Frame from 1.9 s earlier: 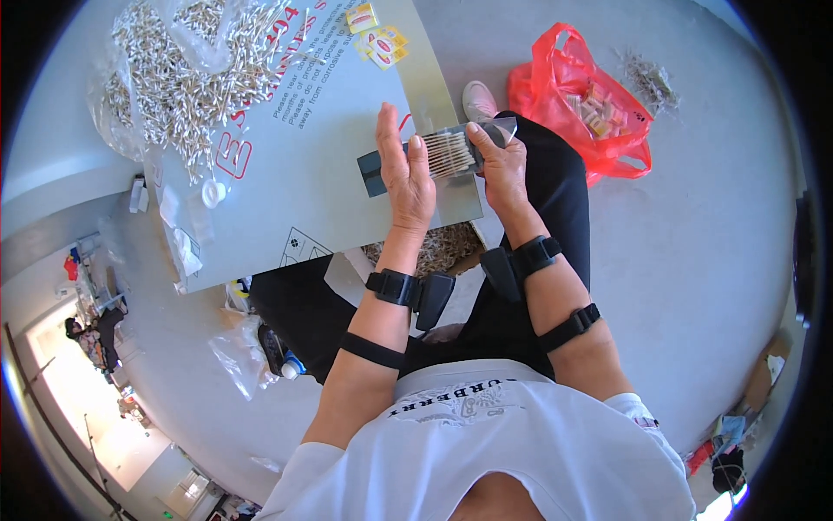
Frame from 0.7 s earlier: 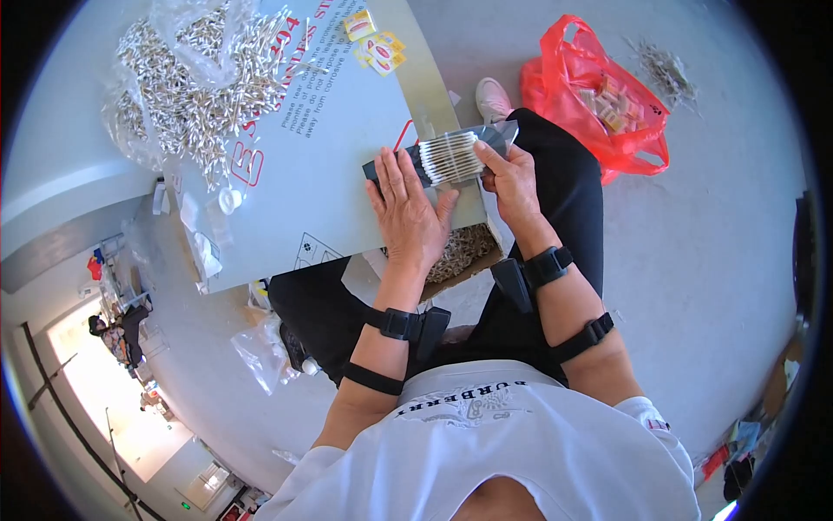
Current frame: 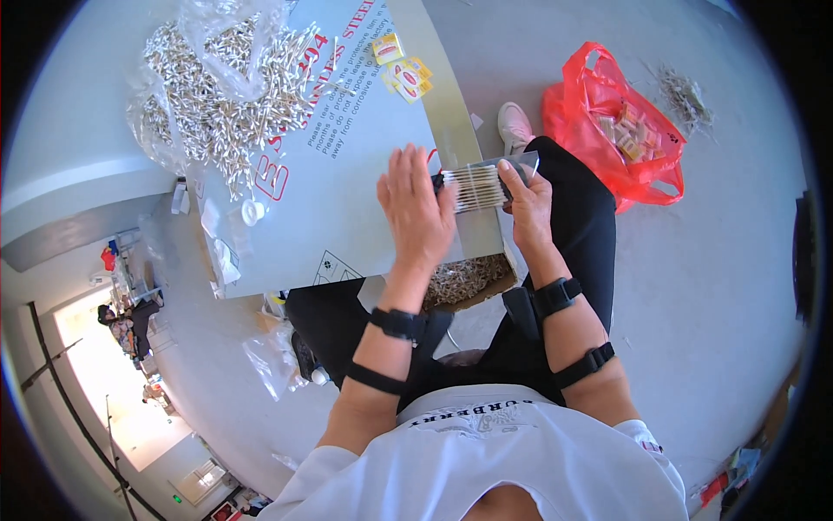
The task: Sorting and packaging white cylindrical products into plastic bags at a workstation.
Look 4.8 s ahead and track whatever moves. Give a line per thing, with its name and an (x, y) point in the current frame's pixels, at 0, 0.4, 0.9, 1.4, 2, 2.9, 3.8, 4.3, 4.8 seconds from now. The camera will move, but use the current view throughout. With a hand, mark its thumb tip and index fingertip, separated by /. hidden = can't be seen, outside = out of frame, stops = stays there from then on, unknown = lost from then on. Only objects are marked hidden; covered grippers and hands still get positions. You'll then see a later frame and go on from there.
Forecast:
yellow paper label: (407, 89) (412, 83) (418, 116) (442, 192) (468, 183) (471, 185) (474, 183) (476, 183) (485, 180)
left hand: (457, 187)/(422, 147) (408, 89)/(391, 80) (413, 116)/(401, 109) (439, 195)/(430, 206) (467, 193)/(443, 180) (480, 215)/(429, 170) unknown
right hand: (499, 164)/(495, 175) (502, 165)/(496, 176) (491, 165)/(489, 170) (487, 165)/(486, 169) (489, 164)/(488, 168) (489, 160)/(484, 167) (503, 179)/(510, 197) (509, 160)/(508, 170) (537, 152)/(541, 148)

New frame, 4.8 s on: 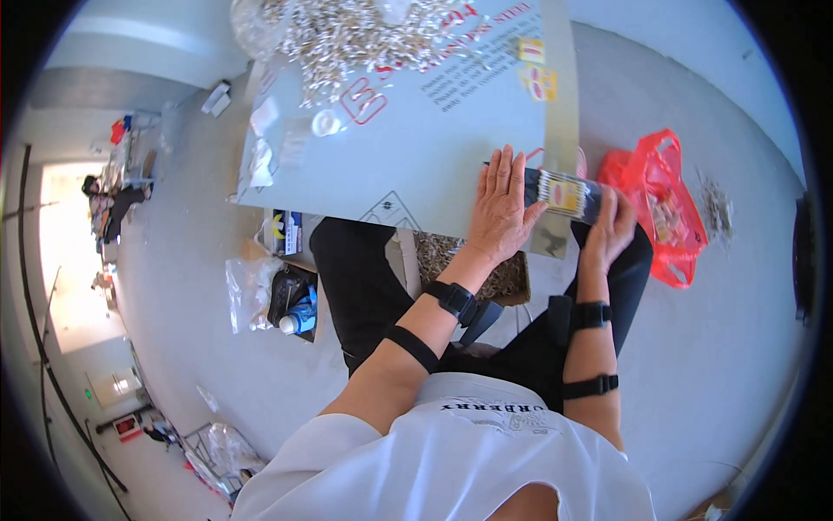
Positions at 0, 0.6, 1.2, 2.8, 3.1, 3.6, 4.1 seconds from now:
crumpled white tissue: (262, 163) (262, 163) (262, 163) (237, 177) (371, 139) (370, 103) (370, 71)
left hand: (542, 204)/(517, 154) (361, 135)/(352, 128) (435, 242)/(428, 232) (245, 178)/(239, 176) (371, 166)/(371, 141) (400, 79)/(397, 68) (371, 86)/(366, 68)
right hand: (609, 192)/(611, 191) (488, 197)/(489, 197) (490, 197)/(492, 198) (483, 200)/(482, 198) (472, 173)/(483, 144) (434, 68)/(444, 27) (412, 36)/(419, 16)

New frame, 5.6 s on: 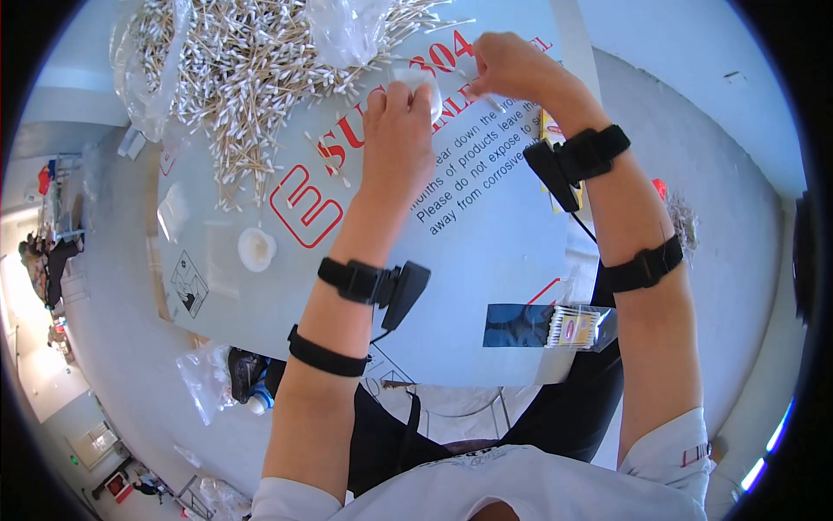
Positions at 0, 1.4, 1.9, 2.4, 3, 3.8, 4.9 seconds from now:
crumpled white tissue: (419, 89) (508, 373) (525, 283) (571, 313) (520, 416) (183, 282) (173, 293)
single cotton swab: hidden (618, 317) (613, 334) (618, 336) (616, 347) hidden hidden
left hand: (411, 131)/(422, 95) (459, 361)/(505, 358) (459, 264)/(492, 236) (499, 285)/(548, 282) (495, 379)/(522, 372) (200, 286)/(186, 269) (300, 60)/(299, 27)
right hand: (475, 92)/(486, 74) (621, 315)/(617, 309) (608, 336)/(603, 333) (619, 343)/(614, 339) (605, 357)/(600, 354) (481, 322)/(478, 321) (463, 256)/(464, 255)

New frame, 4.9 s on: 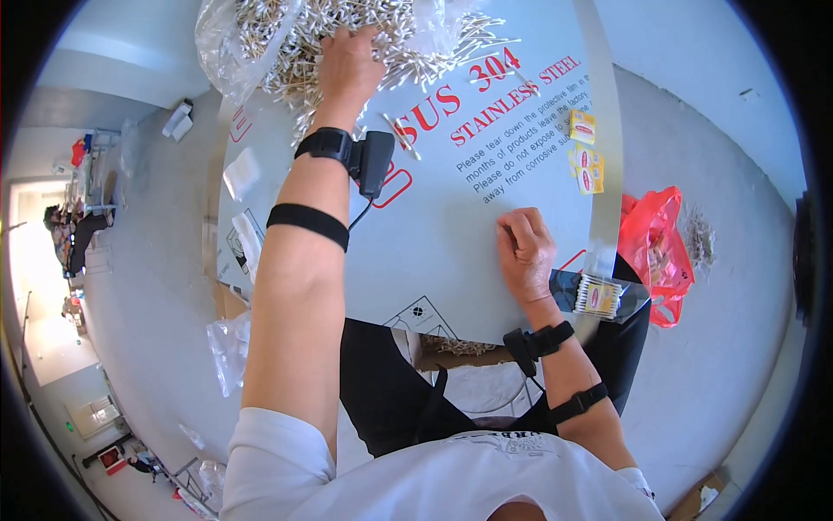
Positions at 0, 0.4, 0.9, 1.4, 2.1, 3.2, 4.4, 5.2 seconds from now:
handful of cotton swabs: (351, 34) (338, 26) (343, 35) (331, 7) outside (348, 35) (362, 72) (371, 100)
left hand: (374, 60)/(375, 31) (354, 45)/(333, 16) (372, 64)/(356, 32) (358, 20)/outside outside (389, 86)/(364, 31) (379, 95)/(344, 72) (388, 139)/(376, 108)
right hand: (503, 229)/(506, 227) (503, 227)/(505, 225) (499, 191)/(509, 165) (499, 157)/(518, 123) (496, 157)/(518, 121) (495, 156)/(516, 119) (492, 153)/(513, 117) (505, 151)/(518, 119)

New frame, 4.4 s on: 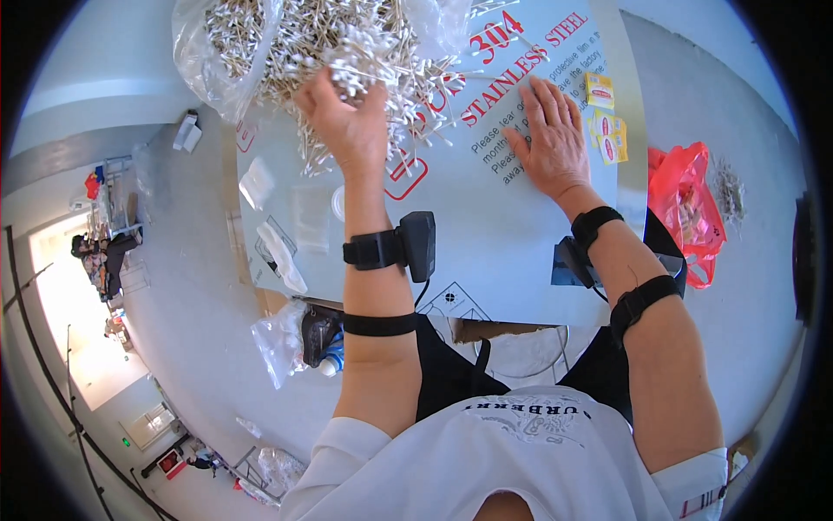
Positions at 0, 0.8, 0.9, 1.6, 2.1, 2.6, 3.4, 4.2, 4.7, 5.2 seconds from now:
handful of cotton swabs: (354, 65) (370, 91) hidden hidden hidden hidden hidden hidden hidden hidden
single cotton swab: hidden hidden hidden hidden hidden hidden hidden hidden (458, 190) (456, 209)
left hand: (377, 85)/(335, 68) (396, 128)/(377, 99) (429, 150)/(411, 121) (448, 146)/(461, 121) (466, 168)/(471, 151) (434, 155)/(433, 124) (436, 181)/(433, 152) (452, 184)/(445, 181) (444, 194)/(436, 182) (453, 217)/(450, 220)
right hand: (507, 126)/(525, 85) (521, 123)/(531, 87) (519, 122)/(527, 86) (511, 135)/(524, 91) (534, 231)/(531, 215) (502, 197)/(520, 137) (505, 186)/(519, 137) (520, 177)/(520, 138) (529, 174)/(535, 134) (502, 125)/(493, 118)

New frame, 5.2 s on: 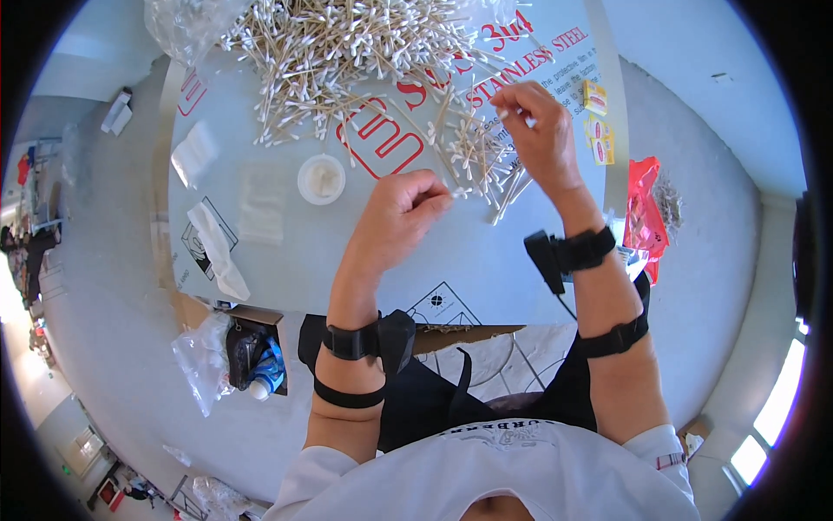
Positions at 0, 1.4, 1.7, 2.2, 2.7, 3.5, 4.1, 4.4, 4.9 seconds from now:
single cotton swab: (450, 195) (419, 153) (394, 146) (393, 145) (391, 143) (389, 143) (386, 143) (386, 143) (380, 138)
pinch of cotton swabs: (498, 111) (468, 77) (467, 84) (443, 12) (500, 65) (464, 139) (425, 42) (487, 85) (524, 99)
left hand: (447, 204)/(442, 208) (423, 149)/(429, 148) (403, 147)/(406, 145) (402, 146)/(404, 145) (398, 143)/(404, 140) (399, 142)/(402, 141) (396, 141)/(400, 141) (397, 142)/(401, 142) (387, 139)/(398, 138)
right hand: (507, 112)/(499, 103) (478, 77)/(484, 79) (470, 79)/(486, 65) (450, 16)/(462, 18) (506, 68)/(513, 63) (467, 141)/(472, 129) (427, 45)/(449, 42) (495, 80)/(499, 84) (535, 111)/(539, 98)

